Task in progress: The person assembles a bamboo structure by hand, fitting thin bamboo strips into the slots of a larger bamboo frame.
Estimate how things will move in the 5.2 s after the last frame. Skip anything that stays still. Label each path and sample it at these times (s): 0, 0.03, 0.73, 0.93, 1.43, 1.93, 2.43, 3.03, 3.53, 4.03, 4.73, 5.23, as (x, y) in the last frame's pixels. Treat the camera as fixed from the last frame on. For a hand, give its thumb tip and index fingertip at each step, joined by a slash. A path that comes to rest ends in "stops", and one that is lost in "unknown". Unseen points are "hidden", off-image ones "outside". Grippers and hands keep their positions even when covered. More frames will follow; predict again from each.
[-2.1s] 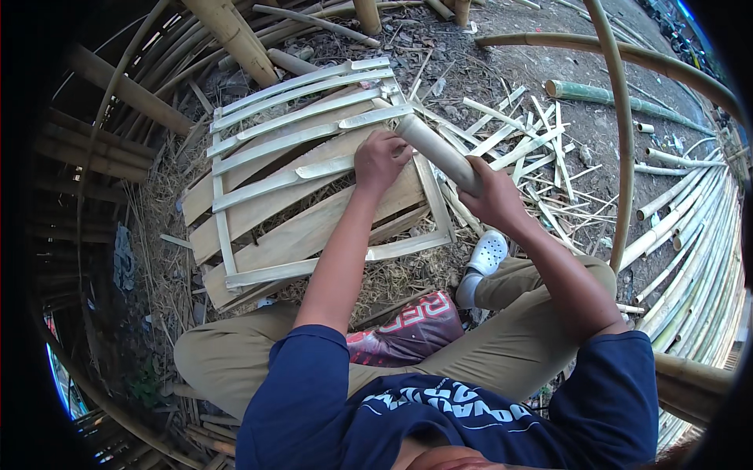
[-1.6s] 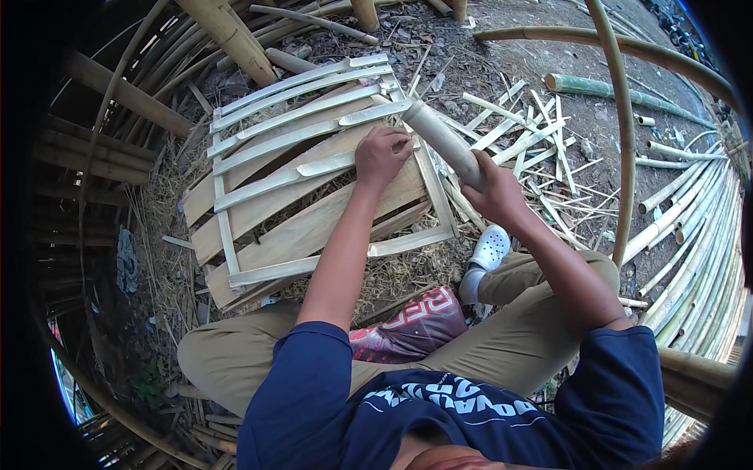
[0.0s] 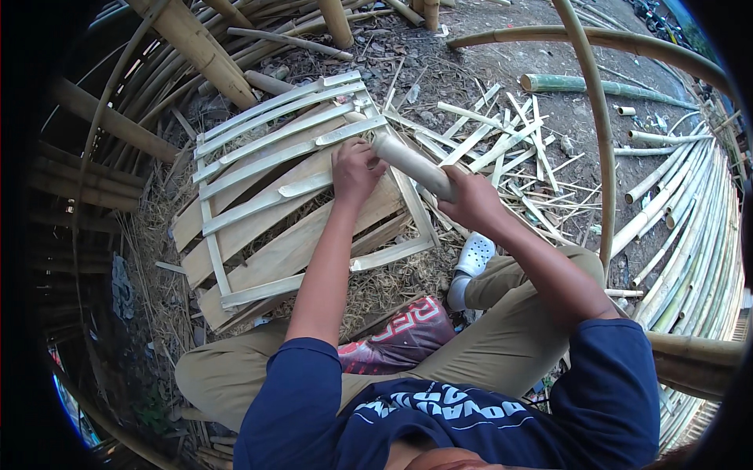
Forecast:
short thick bamboo tube mallet: (416, 168) (417, 165) (415, 162) (413, 164) (416, 150) (427, 139) (418, 151) (406, 142) (427, 169) (414, 161) (404, 177) (413, 173)
left hand: (384, 162)/(379, 158) (385, 162)/(380, 157) (382, 168)/(372, 148) (375, 167)/(368, 147) (374, 167)/(369, 140) (375, 167)/(369, 144) (377, 167)/(369, 143) (377, 166)/(370, 142) (380, 167)/(378, 148) (375, 166)/(373, 153) (375, 181)/(372, 167) (378, 181)/(375, 167)
right hand: (440, 203)/(445, 174) (439, 201)/(444, 172) (441, 200)/(445, 172) (438, 197)/(441, 167) (436, 190)/(442, 157) (431, 187)/(443, 157) (427, 193)/(441, 172) (427, 185)/(440, 165) (424, 194)/(429, 190) (413, 197)/(416, 188) (408, 214)/(410, 207) (418, 208)/(419, 201)

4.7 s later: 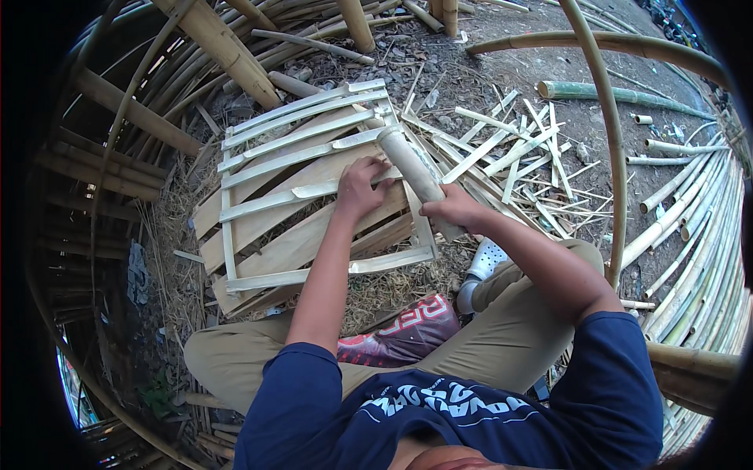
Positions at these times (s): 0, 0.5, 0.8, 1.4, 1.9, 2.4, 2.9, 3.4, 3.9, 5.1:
short thick bamboo tube mallet: (418, 177) (427, 174) (435, 169) (436, 172) (437, 166) (436, 171) (435, 154) (441, 165) (436, 170) (432, 160)
left hand: (390, 181)/(388, 167) (394, 181)/(391, 167) (394, 180)/(392, 166) (393, 178)/(393, 164) (395, 175)/(395, 162) (397, 179)/(395, 168) (398, 179)/(395, 168) (398, 180)/(395, 167) (399, 178)/(395, 166) (238, 222)/(232, 227)
right hand: (421, 213)/(423, 207) (431, 207)/(432, 201) (437, 202)/(436, 193) (429, 214)/(431, 202) (432, 209)/(436, 193) (432, 211)/(436, 198) (464, 187)/(465, 172) (446, 206)/(447, 193) (436, 209)/(437, 196) (429, 205)/(433, 186)

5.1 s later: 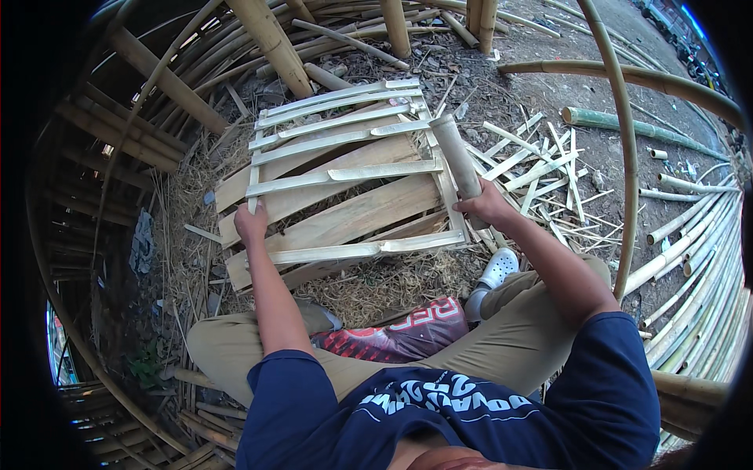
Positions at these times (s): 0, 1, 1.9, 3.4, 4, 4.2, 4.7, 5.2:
short thick bamboo tube mallet: (460, 166) (471, 163) (456, 172) (468, 169) (466, 165) (464, 166) (474, 152) (469, 171)
left hand: (259, 202)/(252, 206) (265, 204)/(257, 205) (433, 178)/(428, 162) (441, 183)/(440, 169) (442, 187)/(438, 162) (443, 187)/(438, 163) (447, 186)/(440, 167) (447, 187)/(437, 169)
right hand: (453, 208)/(458, 191) (464, 206)/(469, 190) (460, 214)/(461, 195) (466, 207)/(466, 195) (463, 203)/(464, 190) (462, 203)/(462, 190) (491, 190)/(494, 176) (495, 202)/(499, 189)

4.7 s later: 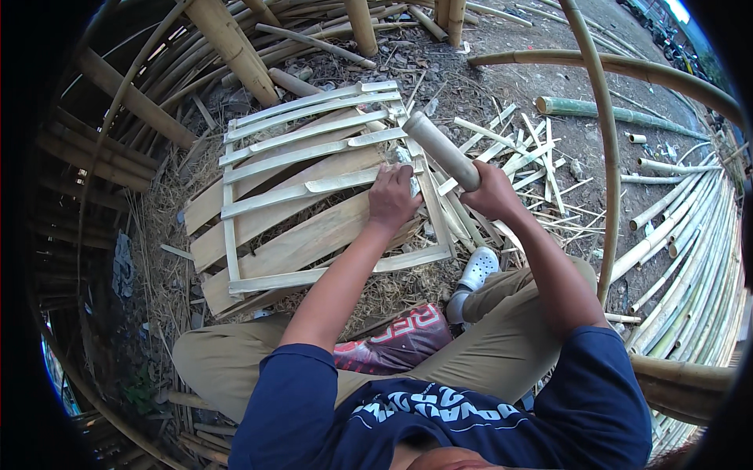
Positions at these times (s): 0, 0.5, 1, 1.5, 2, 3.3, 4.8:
short thick bamboo tube mallet: (445, 154) (441, 174) (444, 155) (431, 171) (439, 162) (434, 169) (434, 199)
slatted bamboo frame: (325, 183) (325, 183) (325, 183) (324, 185) (320, 185) (315, 187) (314, 199)
left hand: (419, 190)/(410, 172) (418, 192)/(407, 173) (419, 195)/(409, 175) (414, 189)/(407, 180) (400, 172)/(394, 161) (394, 177)/(393, 175) (395, 196)/(386, 189)
right hand: (464, 193)/(468, 178) (470, 205)/(474, 191) (464, 199)/(470, 182) (439, 213)/(443, 200) (439, 206)/(439, 193) (432, 210)/(435, 199) (461, 237)/(465, 219)

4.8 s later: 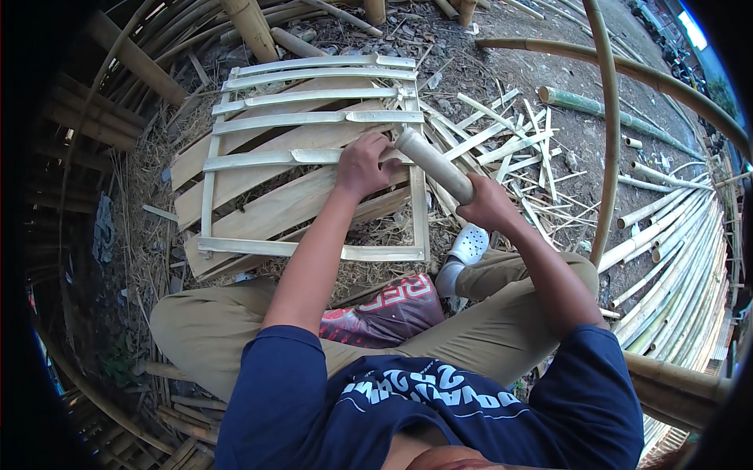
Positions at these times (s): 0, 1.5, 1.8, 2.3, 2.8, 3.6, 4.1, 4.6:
short thick bamboo tube mallet: (437, 167) (441, 161) (434, 168) (435, 164) (439, 162) (437, 163) (446, 161) (484, 125)
left hand: (397, 160)/(389, 152) (378, 164)/(379, 148) stops
right hand: (461, 208)/(465, 191) (459, 207)/(465, 191) (432, 214)/(429, 194) (437, 208)/(435, 190) (440, 206)/(436, 183) (465, 199)/(467, 178) (472, 199)/(477, 185) (474, 181)/(477, 161)

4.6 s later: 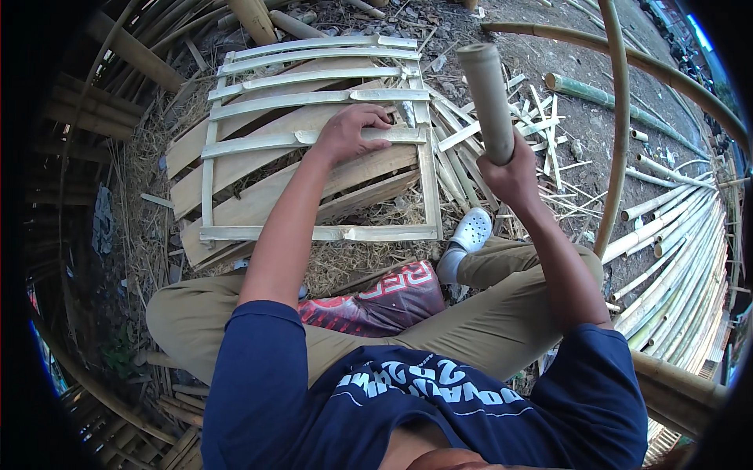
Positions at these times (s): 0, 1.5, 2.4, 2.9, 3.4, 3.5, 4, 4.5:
short thick bamboo tube mallet: (489, 106) (451, 131) (447, 141) (447, 128) (447, 142) (452, 134) (445, 143) (447, 136)
right hand: (478, 164)/(482, 143) (465, 179)/(472, 167) (465, 181)/(471, 168) (457, 175)/(466, 162) stops

